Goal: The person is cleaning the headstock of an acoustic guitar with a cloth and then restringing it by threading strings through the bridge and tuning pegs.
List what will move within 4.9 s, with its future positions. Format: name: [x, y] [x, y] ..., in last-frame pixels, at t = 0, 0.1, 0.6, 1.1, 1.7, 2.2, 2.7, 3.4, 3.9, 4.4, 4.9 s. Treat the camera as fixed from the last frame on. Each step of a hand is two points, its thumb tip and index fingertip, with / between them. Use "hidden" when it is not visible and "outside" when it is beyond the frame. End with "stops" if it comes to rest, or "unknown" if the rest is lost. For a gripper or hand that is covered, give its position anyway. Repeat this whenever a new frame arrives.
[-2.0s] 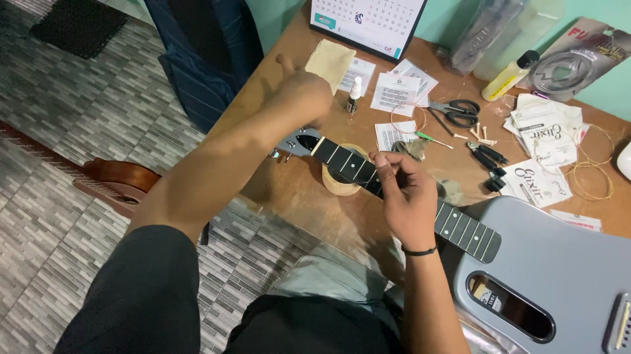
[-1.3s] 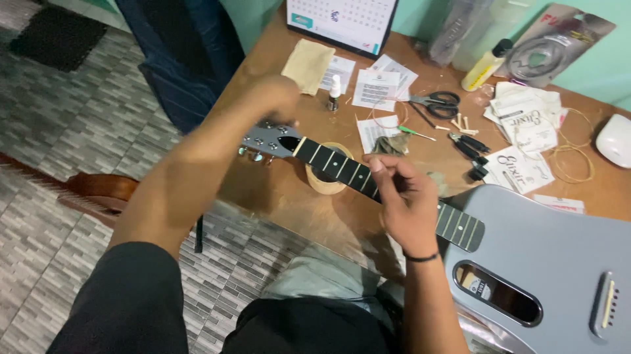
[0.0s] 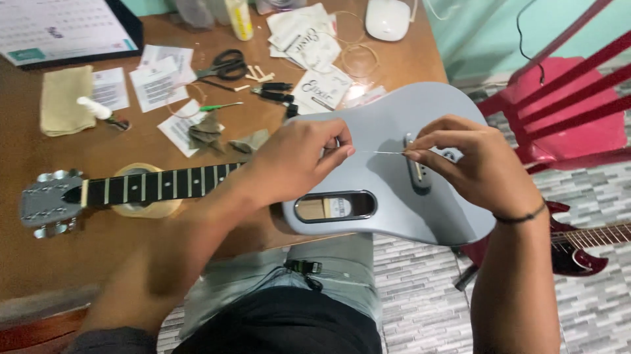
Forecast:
thin steel guitar string: [370, 151] [381, 151] [388, 142] [388, 141] [393, 147] [397, 141] [358, 144] [283, 158] [272, 156] [278, 157] [326, 155]
left hand: [350, 151]/[345, 150] [362, 155]/[357, 155] [376, 144]/[371, 148] [378, 141]/[373, 150] [381, 144]/[377, 153] [388, 140]/[386, 147] [348, 153]/[336, 155] [266, 162]/[266, 165] [254, 158]/[252, 169] [258, 155]/[261, 163] [298, 154]/[304, 160]
right hand: [411, 159]/[409, 155] [411, 154]/[407, 151] [418, 140]/[412, 135] [418, 145]/[417, 139] [430, 151]/[414, 141] [422, 156]/[406, 149] [415, 152]/[407, 151] [341, 70]/[350, 80] [286, 76]/[277, 71] [283, 65]/[266, 53] [415, 115]/[426, 100]

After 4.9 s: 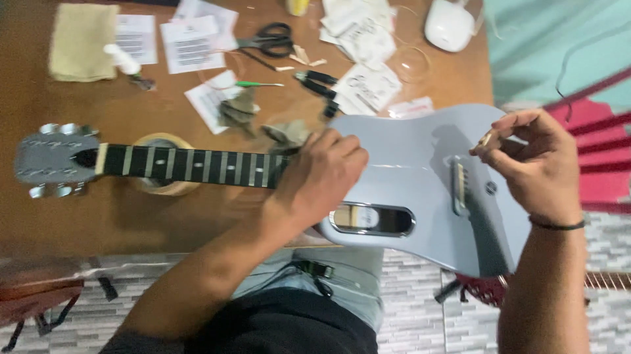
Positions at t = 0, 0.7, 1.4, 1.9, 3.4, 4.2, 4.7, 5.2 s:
thin steel guitar string: [380, 166] [427, 167] [443, 171] [446, 171] [445, 170] [431, 166] [325, 160] [152, 151]
cream bridge pin: [484, 142] [492, 171] [475, 169] [469, 174] [462, 170] [464, 170] hidden hidden
left hand: [348, 159]/[354, 167] [383, 158]/[392, 176] [419, 156]/[414, 179] [421, 155]/[417, 179] [411, 161]/[423, 174] [388, 163]/[401, 175] [277, 147]/[286, 152] [105, 147]/[99, 129]
right hand: [481, 144]/[499, 131] [483, 177]/[491, 165] [483, 170]/[489, 164] [473, 173]/[479, 166] [463, 170]/[482, 177] [464, 171]/[481, 178] [360, 170]/[359, 164] [197, 153]/[202, 148]

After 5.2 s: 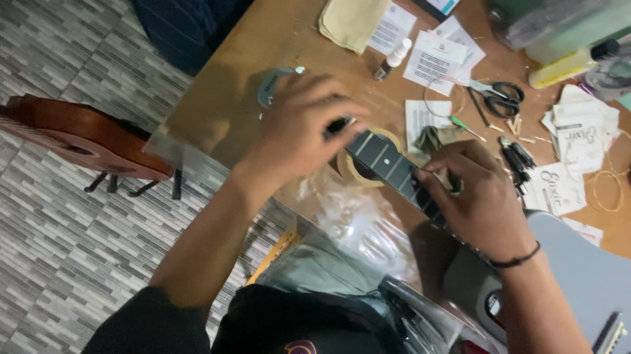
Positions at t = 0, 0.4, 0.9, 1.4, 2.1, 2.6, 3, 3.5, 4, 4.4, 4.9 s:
thin steel guitar string: [389, 150] [345, 114] [389, 139] [391, 139] [388, 141] [392, 144] [390, 141] [392, 143] [389, 141] [399, 147] [395, 148]
left hand: [363, 127]/[364, 108] [296, 92]/[296, 88] [332, 89]/[320, 90] [328, 83]/[320, 88] [324, 83]/[317, 86] [324, 81]/[314, 83] [323, 82]/[314, 80] [322, 85]/[311, 79] [318, 81]/[308, 84] stops
right hand: [422, 174]/[426, 171] [363, 124]/[367, 121] [342, 102]/[331, 86] [343, 103]/[332, 88] [342, 105]/[330, 90] [334, 99]/[328, 95] [329, 79]/[339, 97] [335, 94]/[326, 89] [340, 98]/[345, 101] [343, 94]/[329, 92] [340, 93]/[334, 92]

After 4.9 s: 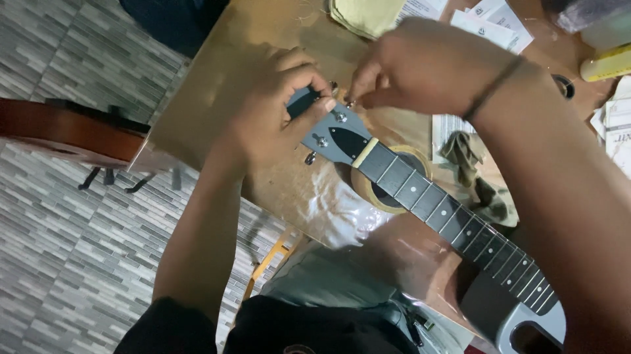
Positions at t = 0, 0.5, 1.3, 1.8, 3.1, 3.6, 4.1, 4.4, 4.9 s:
right hand: [359, 103]/[351, 98] [356, 113]/[354, 103] [359, 105]/[351, 102] [351, 99]/[370, 121] [353, 104]/[349, 95] [353, 107]/[365, 102] [363, 113]/[358, 109] [358, 105]/[362, 112] [358, 105]/[355, 101]

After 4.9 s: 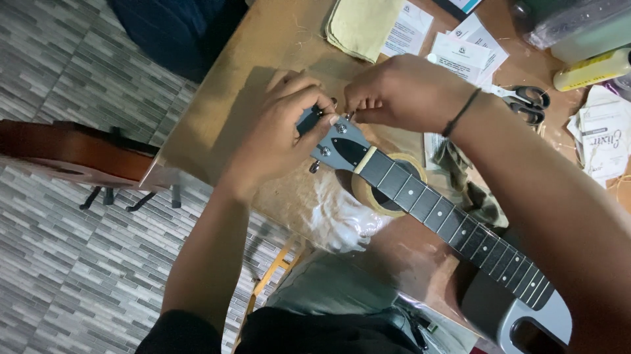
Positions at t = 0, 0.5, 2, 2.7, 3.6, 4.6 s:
thin steel guitar string: [426, 185] [429, 186] [432, 186] [471, 212] [549, 280] [549, 280]
left hand: [335, 118]/[328, 116] [335, 120]/[328, 115] [339, 117]/[333, 114] [377, 121]/[366, 126] [455, 240]/[460, 193] [485, 249]/[495, 202]
right hand: [356, 119]/[353, 115] [359, 110]/[349, 116] [412, 121]/[400, 109] [515, 232]/[510, 226] [587, 266]/[581, 260] [617, 320]/[613, 325]

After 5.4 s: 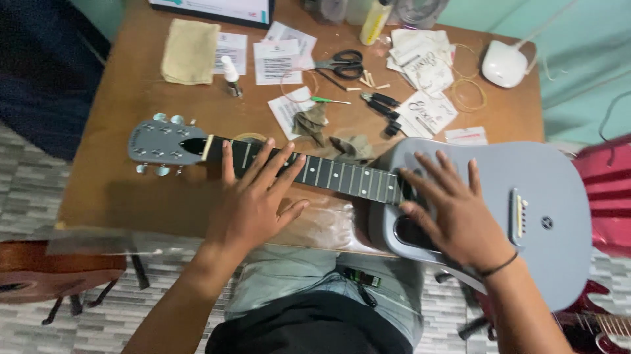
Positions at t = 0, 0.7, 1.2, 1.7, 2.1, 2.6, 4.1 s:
gray acoustic guitar: [398, 189] [398, 189] [398, 189] [410, 197] [404, 197] stops
left hand: [306, 201]/[304, 158] [339, 200]/[317, 159] [347, 194]/[316, 157] [274, 189]/[263, 138] [269, 193]/[262, 137] [365, 38]/[322, 58] [305, 296]/[284, 299]
right hand: [405, 209]/[399, 170] [429, 78]/[435, 75] [412, 91]/[419, 80] [556, 186]/[575, 163] [559, 207]/[578, 185] [560, 217]/[603, 202] [526, 306]/[504, 305]

